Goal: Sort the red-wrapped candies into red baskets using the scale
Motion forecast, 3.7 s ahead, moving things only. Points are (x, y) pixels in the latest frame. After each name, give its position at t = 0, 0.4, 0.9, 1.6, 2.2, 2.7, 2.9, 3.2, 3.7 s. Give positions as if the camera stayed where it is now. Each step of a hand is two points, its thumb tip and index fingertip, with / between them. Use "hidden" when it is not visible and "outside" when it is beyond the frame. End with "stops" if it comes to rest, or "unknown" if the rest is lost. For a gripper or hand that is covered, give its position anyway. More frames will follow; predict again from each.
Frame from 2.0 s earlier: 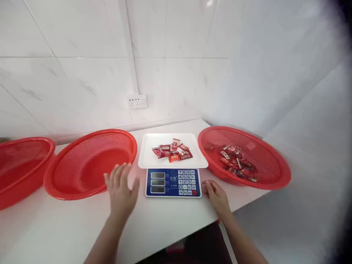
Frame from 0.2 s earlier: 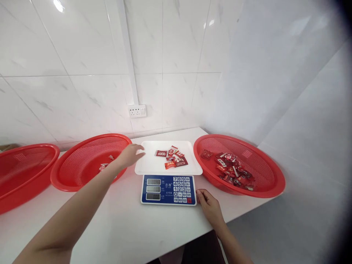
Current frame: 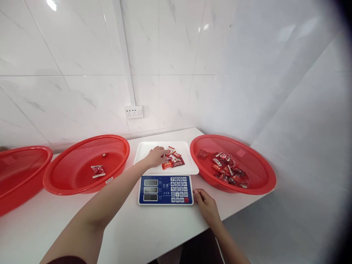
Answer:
orange-red candy packet: (167, 165) (167, 165) (167, 165) (167, 165) (167, 165) (167, 165) (167, 165) (167, 165) (128, 183)
dark red candy packet: (178, 163) (178, 163) (178, 163) (160, 150) (113, 164) (113, 164) (113, 164) hidden hidden
small red and white candies: (174, 152) (174, 152) (174, 152) (174, 152) (177, 155) (166, 154) (154, 147) (141, 152) (117, 161)
left hand: (168, 158)/(168, 154) (165, 157)/(165, 156) (149, 155)/(149, 152) (160, 153)/(153, 152) (176, 159)/(177, 152) (167, 153)/(166, 150) (154, 149)/(154, 145) (122, 163)/(126, 162) (123, 185)/(128, 183)

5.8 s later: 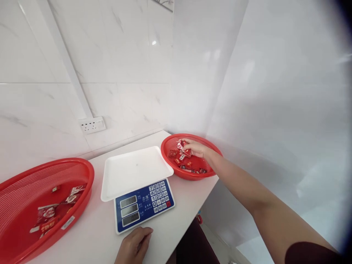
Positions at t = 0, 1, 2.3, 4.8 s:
red KitKat packet: (183, 147) (139, 172) stops
right hand: (182, 150)/(178, 143) (187, 174)/(179, 168) unknown

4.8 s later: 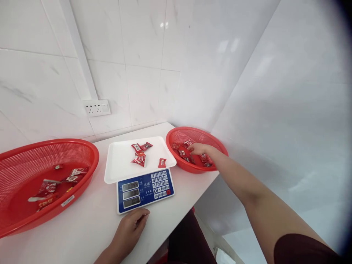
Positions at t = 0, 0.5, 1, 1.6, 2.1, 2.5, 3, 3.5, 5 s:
square red candy packet: hidden hidden (165, 139) (151, 154) stops
left hand: (146, 215)/(150, 215) (146, 215)/(150, 216) (145, 216)/(150, 216) (144, 218)/(150, 216) (145, 218)/(150, 216) (147, 221)/(153, 218) (136, 175)/(135, 166) (141, 161)/(138, 153) (77, 159)/(75, 153)

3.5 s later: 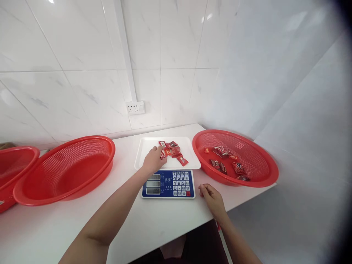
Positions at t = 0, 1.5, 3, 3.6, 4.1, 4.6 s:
left hand: (166, 157)/(164, 149) (119, 145)/(118, 141) (175, 143)/(173, 140) (123, 147)/(123, 148) (176, 159)/(185, 161) (136, 149)/(139, 148)

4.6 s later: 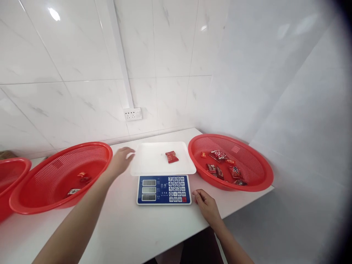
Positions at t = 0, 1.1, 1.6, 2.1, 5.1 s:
square red candy packet: (172, 157) (96, 159) hidden hidden hidden
dark red wrapped candy: (212, 169) (212, 169) (213, 167) hidden (157, 154)
left hand: (132, 155)/(135, 153) (101, 155)/(102, 155) (144, 194)/(146, 190) (148, 199)/(150, 196) (140, 192)/(140, 189)
right hand: (194, 192)/(193, 198) (196, 192)/(196, 201) (213, 173)/(211, 164) unknown

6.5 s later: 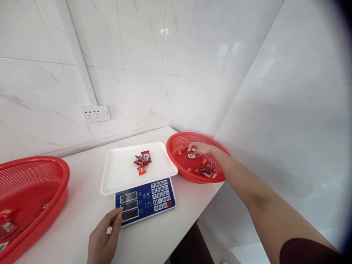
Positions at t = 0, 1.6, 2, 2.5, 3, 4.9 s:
red plastic basket: (29, 202) (29, 202) (29, 202) (29, 202) (29, 202) outside
red KitKat packet: (193, 152) (156, 157) stops
square dark red candy packet: hidden hidden (207, 160) (166, 157) (168, 166) (168, 166)
left hand: (122, 216)/(121, 210) (118, 216)/(114, 207) (120, 215)/(116, 206) (119, 215)/(117, 207) (114, 217)/(110, 204) (42, 191)/(24, 198)
right hand: (192, 155)/(189, 150) (208, 174)/(206, 172) (206, 163)/(208, 162) (173, 156)/(170, 151) (192, 160)/(189, 156) (178, 192)/(175, 190)

